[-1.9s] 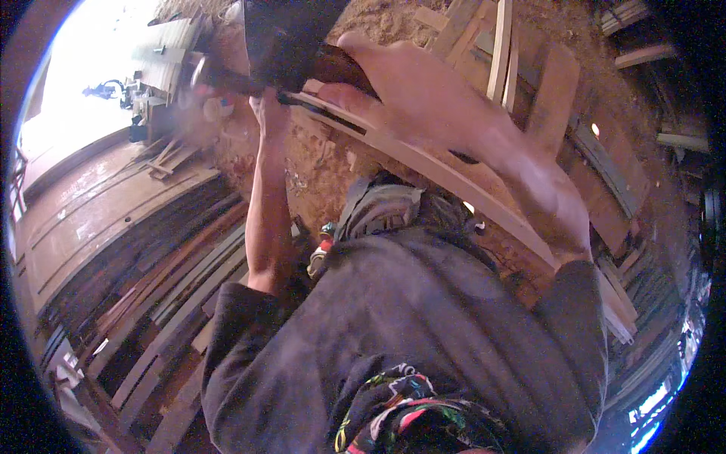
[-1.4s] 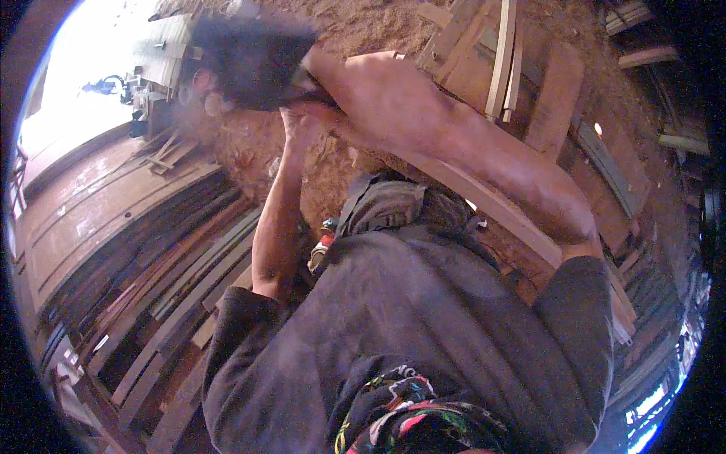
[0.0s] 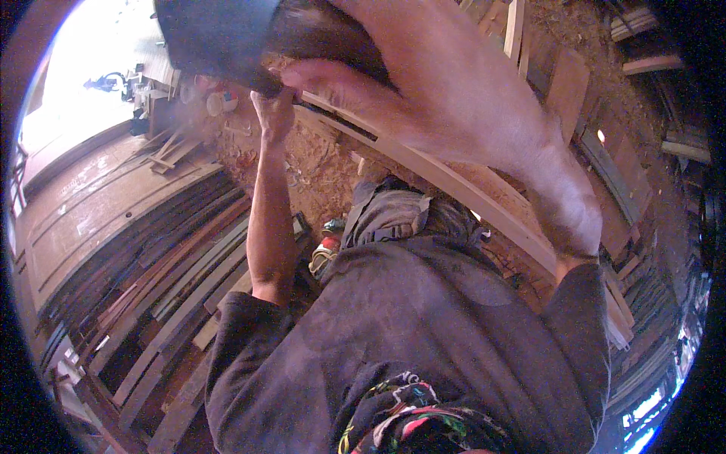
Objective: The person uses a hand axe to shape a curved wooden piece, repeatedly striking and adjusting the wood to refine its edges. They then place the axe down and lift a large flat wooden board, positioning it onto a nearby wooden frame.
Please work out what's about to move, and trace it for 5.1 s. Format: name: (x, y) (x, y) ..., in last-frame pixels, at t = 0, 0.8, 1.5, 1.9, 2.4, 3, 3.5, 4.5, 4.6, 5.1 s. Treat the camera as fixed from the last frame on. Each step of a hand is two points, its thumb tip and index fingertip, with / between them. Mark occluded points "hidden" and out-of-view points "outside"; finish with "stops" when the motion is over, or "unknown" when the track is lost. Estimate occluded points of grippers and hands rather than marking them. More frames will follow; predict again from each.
hand axe with dark steel head and wooden handle: (259, 32) (196, 67) (222, 37) (205, 63) (233, 85) (243, 86) (224, 43) (252, 85) (245, 78) (306, 51)
chisel with mushroomed wooden handle: (268, 83) (267, 87) (267, 91) hidden hidden hidden (265, 90) (279, 109) (262, 115) (238, 97)
left hand: (296, 80)/(292, 87) (288, 83)/(285, 85) (305, 78)/(297, 73) (299, 86)/(292, 83) (298, 90)/(292, 88) (298, 87)/(292, 86) (292, 78)/(286, 78) (305, 87)/(301, 89) (301, 91)/(297, 94) (261, 80)/(257, 85)
right hand: (293, 52)/(336, 37) (245, 97)/(263, 52) (258, 70)/(270, 28) (231, 100)/(249, 54) (260, 113)/(278, 76) (283, 109)/(291, 73) (268, 59)/(300, 42) (285, 110)/(301, 71) (275, 112)/(293, 67) (315, 92)/(338, 59)

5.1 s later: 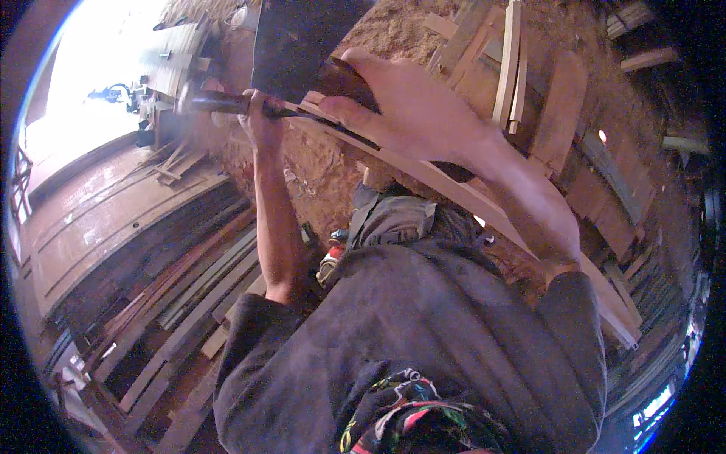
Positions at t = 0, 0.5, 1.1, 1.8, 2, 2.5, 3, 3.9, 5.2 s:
hand axe with dark steel head and wooden handle: (315, 62) (304, 58) (192, 82) (286, 70) (246, 70) (194, 101) (292, 70) (308, 77) (283, 85)
chisel with mushroomed wooden handle: (247, 106) (291, 108) hidden hidden hidden hidden (267, 103) (266, 105) (293, 117)
left hand: (269, 89)/(265, 94) (322, 95)/(319, 92) (329, 115)/(326, 112) (304, 88)/(301, 87) (316, 106)/(314, 105) (313, 112)/(311, 111) (299, 90)/(298, 90) (307, 88)/(306, 89) (322, 102)/(323, 104)
right hand: (325, 101)/(346, 70) (334, 99)/(357, 56) (253, 129)/(269, 75) (321, 111)/(344, 65) (297, 118)/(316, 68) (250, 143)/(260, 87) (322, 112)/(342, 77) (335, 119)/(354, 83) (313, 112)/(320, 72)

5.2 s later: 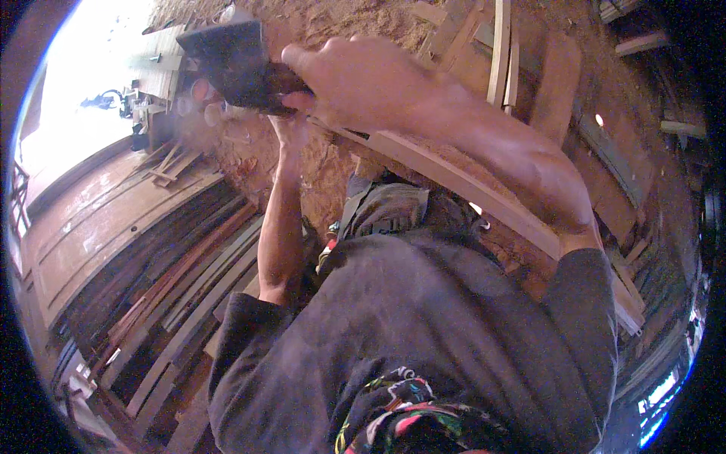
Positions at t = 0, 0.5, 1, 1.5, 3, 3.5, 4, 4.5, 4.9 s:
hand axe with dark steel head and wooden handle: (255, 77) (255, 44) (223, 35) (215, 39) (168, 92) (220, 97) (208, 59) (224, 87) (228, 87)
chisel with mushroomed wooden handle: (277, 111) (231, 95) (227, 81) (241, 77) (243, 91) (220, 112) (266, 98) (267, 106) (268, 113)
left hand: (305, 94)/(306, 95) (257, 78)/(258, 81) (256, 72)/(258, 74) (263, 66)/(266, 79) (266, 77)/(264, 87) (260, 85)/(258, 88) (287, 83)/(284, 88) (296, 91)/(292, 98) (296, 89)/(291, 97)
right hand: (288, 103)/(293, 61) (273, 78)/(290, 40) (245, 65)/(273, 22) (222, 62)/(252, 15) (193, 102)/(213, 48) (251, 120)/(259, 77) (246, 80)/(275, 39) (262, 112)/(271, 71) (267, 103)/(275, 63)

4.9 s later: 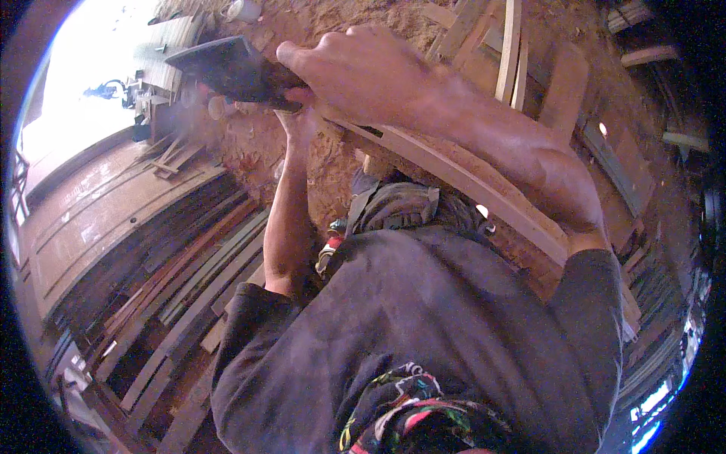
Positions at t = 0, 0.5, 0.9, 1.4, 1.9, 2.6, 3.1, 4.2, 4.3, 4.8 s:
hand axe with dark steel head and wooden handle: (254, 77) (430, 84) (251, 47) (212, 59) (489, 125) (486, 165) (509, 183) (506, 181) (502, 200) (339, 363)
chisel with mushroomed wooden handle: (284, 108) (276, 82) (294, 105) (266, 111) (238, 118) (221, 149) (210, 97) (394, 140) (404, 150) (396, 160)
left hand: (313, 86)/(308, 93) (304, 73)/(298, 82) (335, 98)/(326, 100) (332, 103)/(322, 99) (252, 95)/(253, 104) (218, 128)/(223, 139) (214, 89)/(215, 85) (403, 158)/(402, 138) (408, 169)/(413, 148) (397, 175)/(404, 148)
right hand: (293, 97)/(304, 57) (417, 128)/(435, 110) (288, 104)/(325, 46) (266, 103)/(286, 53) (471, 160)/(481, 129) (466, 179)/(475, 175) (493, 177)/(494, 183) (488, 173)/(485, 177) (487, 192)/(485, 190) (318, 326)/(366, 327)

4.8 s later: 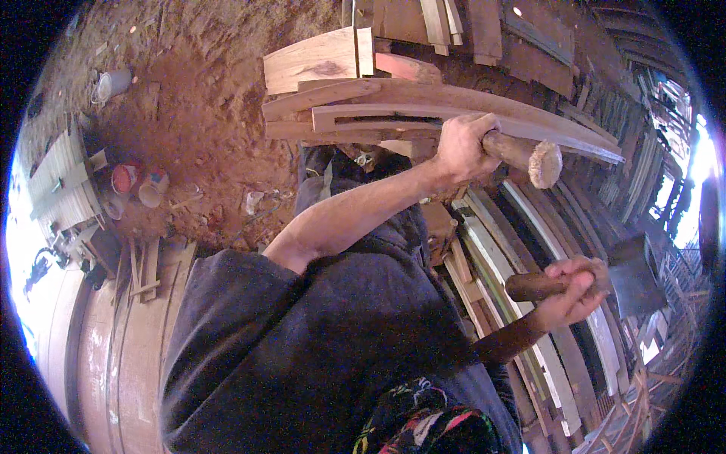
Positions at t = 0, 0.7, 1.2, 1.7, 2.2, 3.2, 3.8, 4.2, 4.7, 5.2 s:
hand axe with dark steel head and wooden handle: (607, 281) (617, 252) (603, 237) (598, 228) (610, 228) (565, 194) (634, 239) (654, 245) (631, 229) (618, 225)
chisel with mushroomed wooden handle: (490, 143) (491, 136) (488, 140) (483, 141) (515, 168) (473, 136) (482, 127) (485, 122) (480, 130) (487, 133)
left hand: (496, 154)/(495, 130) (494, 145)/(494, 123) (491, 149)/(489, 129) (485, 146)/(483, 129) (513, 171)/(516, 154) (483, 146)/(477, 124) (487, 141)/(481, 117) (490, 132)/(482, 112) (482, 143)/(476, 120) (485, 146)/(482, 119)
right hand: (589, 278)/(588, 261) (606, 248)/(588, 235) (569, 227)/(562, 226) (576, 227)/(571, 231) (589, 231)/(583, 229) (531, 199)/(534, 202) (618, 244)/(613, 224) (647, 272)/(627, 225) (596, 231)/(595, 203) (593, 229)/(587, 229)

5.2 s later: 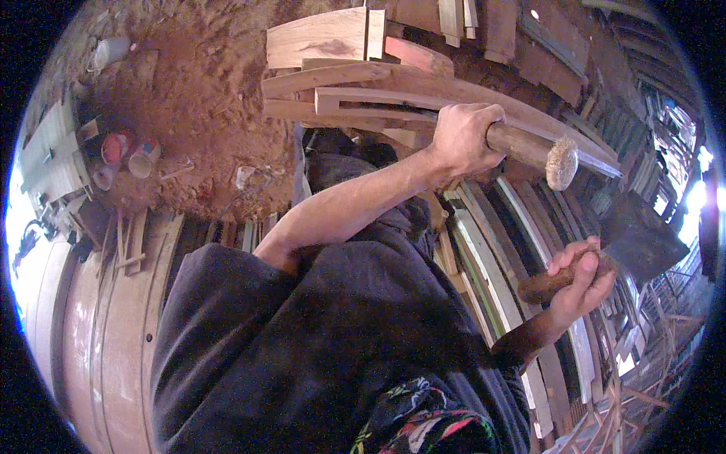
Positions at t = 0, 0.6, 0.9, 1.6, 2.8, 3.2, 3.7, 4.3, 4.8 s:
hand axe with dark steel head and wooden handle: (616, 252) (632, 265) (581, 209) (604, 244) (582, 214) (640, 289) (587, 246) (601, 250) (565, 205)
chisel with mushroomed wooden handle: (497, 136) (482, 133) (476, 131) (485, 138) (465, 135) (462, 126) (465, 130) (467, 139) (464, 133)
left hand: (493, 150)/(494, 122) (486, 147)/(481, 121) (480, 144)/(474, 119) (487, 152)/(484, 125) (471, 149)/(472, 120) (463, 139)/(459, 115) (469, 144)/(465, 121) (467, 149)/(468, 124) (464, 135)/(461, 118)
right hand: (593, 252)/(585, 250) (612, 265)/(599, 243) (551, 219)/(556, 218) (576, 247)/(577, 243) (547, 218)/(553, 219) (613, 288)/(608, 262) (531, 216)/(536, 212) (572, 255)/(573, 246) (531, 214)/(538, 217)

